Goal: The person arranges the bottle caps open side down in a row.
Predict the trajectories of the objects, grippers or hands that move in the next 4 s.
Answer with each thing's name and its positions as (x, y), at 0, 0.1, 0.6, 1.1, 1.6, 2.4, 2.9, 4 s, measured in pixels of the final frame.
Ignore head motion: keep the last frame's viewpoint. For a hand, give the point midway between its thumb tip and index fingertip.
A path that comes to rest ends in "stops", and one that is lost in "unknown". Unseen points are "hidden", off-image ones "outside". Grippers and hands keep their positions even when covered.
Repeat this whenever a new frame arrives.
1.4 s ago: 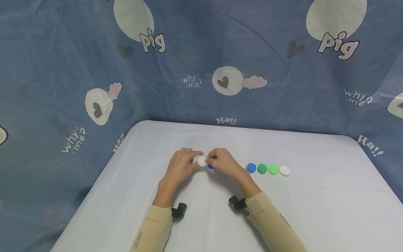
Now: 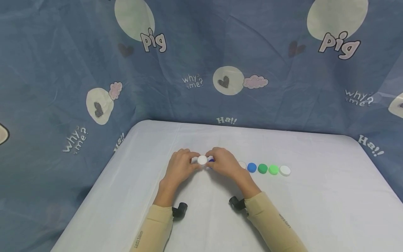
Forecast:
left hand: (195, 161) (195, 162) (194, 162) (194, 163) (194, 163) (195, 162) (193, 158) (195, 152)
right hand: (200, 161) (200, 161) (200, 161) (200, 163) (200, 163) (199, 159) (200, 155) (219, 151)

